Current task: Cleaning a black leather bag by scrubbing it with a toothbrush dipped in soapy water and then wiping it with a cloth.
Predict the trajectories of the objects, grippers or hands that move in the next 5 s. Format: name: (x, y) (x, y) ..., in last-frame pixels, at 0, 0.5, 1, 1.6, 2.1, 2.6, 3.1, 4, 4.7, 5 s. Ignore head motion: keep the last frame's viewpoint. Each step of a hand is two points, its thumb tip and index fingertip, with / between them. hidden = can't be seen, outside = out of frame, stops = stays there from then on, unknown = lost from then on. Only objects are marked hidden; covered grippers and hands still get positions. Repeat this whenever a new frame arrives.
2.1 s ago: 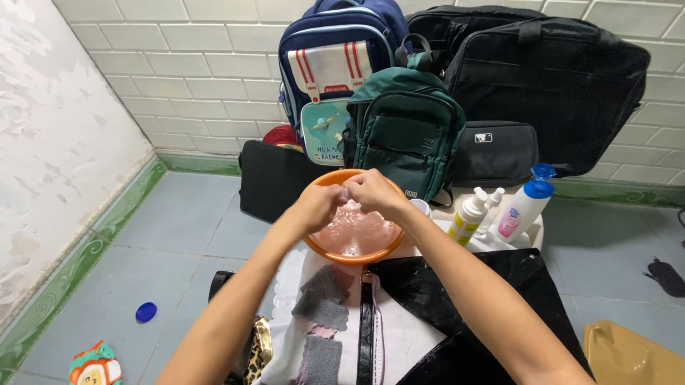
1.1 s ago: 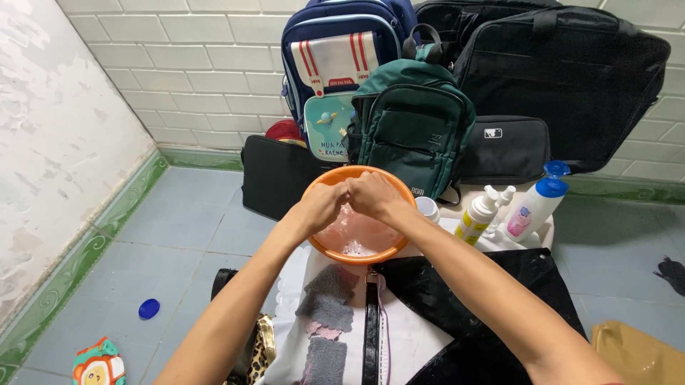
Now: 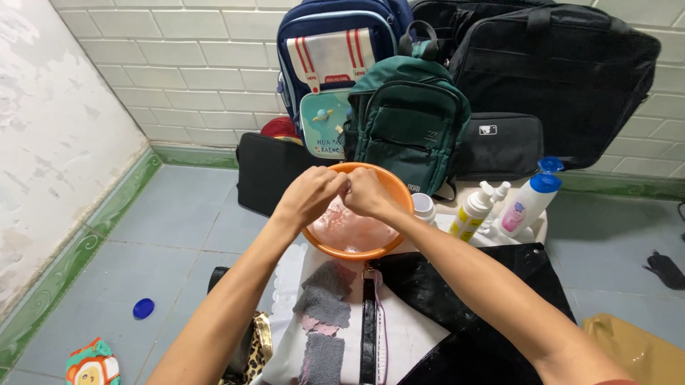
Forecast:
small pink and gray cloth: (346, 187) (348, 183) (311, 170) (301, 191) (391, 352) outside outside outside outside outside
left hand: (331, 183)/(342, 180) (334, 181)/(337, 178) (316, 175)/(322, 190) (305, 197)/(317, 216) outside outside outside outside outside outside
right hand: (345, 190)/(343, 202) (334, 195)/(343, 196) (345, 196)/(352, 197) (335, 215)/(338, 180) (386, 364)/(367, 381) outside outside outside outside outside

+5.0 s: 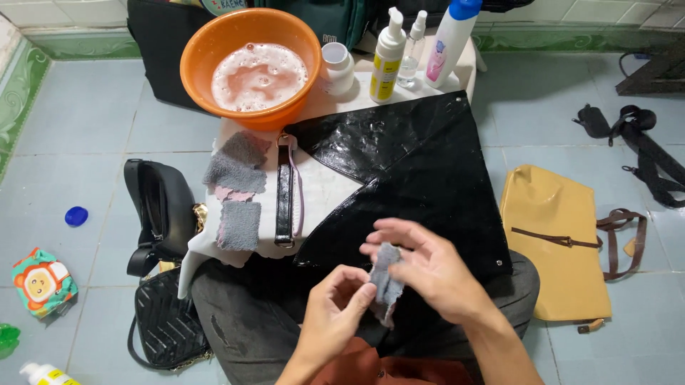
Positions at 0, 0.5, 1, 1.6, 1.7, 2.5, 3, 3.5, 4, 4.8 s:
small pink and gray cloth: (385, 280) (365, 308) (374, 289) (377, 310) (382, 307) (324, 113) (361, 106) (431, 97) (399, 109) (551, 136)
left hand: (372, 291)/(373, 287) (350, 290)/(352, 295) (330, 308)/(318, 308) (325, 302)/(350, 295) (334, 296)/(356, 290) (305, 146)/(306, 123) (308, 148)/(308, 140) (302, 150)/(313, 126) (301, 157)/(304, 134) (312, 153)/(323, 129)
right hand: (393, 271)/(379, 226) (375, 303)/(370, 277) (411, 311)/(410, 234) (422, 297)/(393, 285) (438, 296)/(382, 273) (308, 148)/(312, 139) (354, 134)/(343, 114) (423, 117)/(413, 106) (395, 132)/(382, 106) (582, 120)/(563, 117)

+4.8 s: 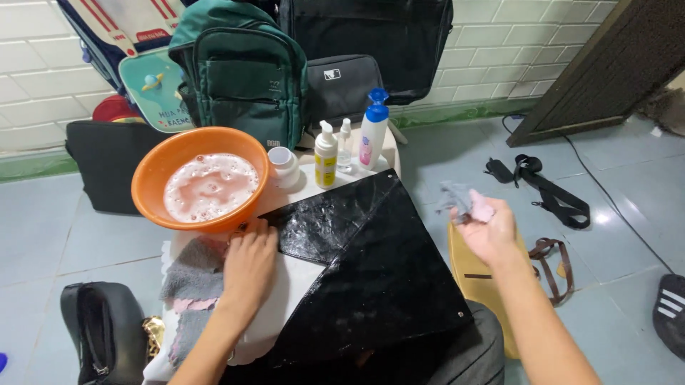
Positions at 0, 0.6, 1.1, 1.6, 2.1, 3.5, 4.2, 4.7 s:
small pink and gray cloth: (466, 203) (354, 257) (361, 263) (373, 276) (367, 287) (391, 316) (406, 213) (388, 201)
left hand: (265, 251)/(273, 226) (346, 253)/(346, 241) (353, 262)/(353, 262) (387, 297)/(358, 268) (332, 273)/(346, 276) (354, 302)/(363, 309) (340, 316)/(342, 294) (278, 377)/(286, 360)
right hand: (483, 189)/(470, 187) (349, 242)/(338, 252) (362, 249)/(346, 242) (350, 249)/(356, 256) (376, 264)/(362, 257) (410, 297)/(400, 291) (418, 220)/(410, 210) (399, 210)/(388, 203)

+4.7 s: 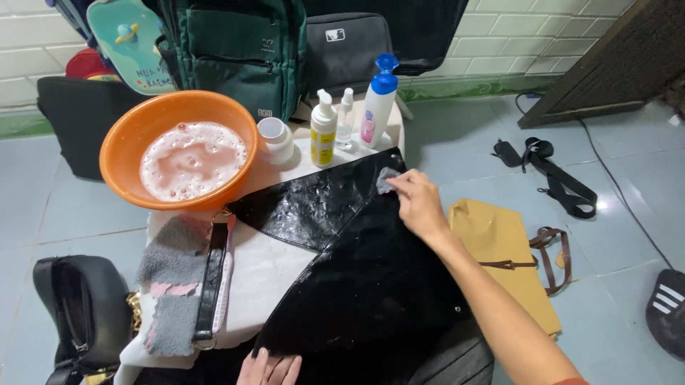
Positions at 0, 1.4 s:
small pink and gray cloth: (387, 181) (282, 303)
left hand: (264, 356)/(274, 338) (239, 336)/(284, 314)
right hand: (399, 191)/(387, 183) (297, 325)/(277, 310)

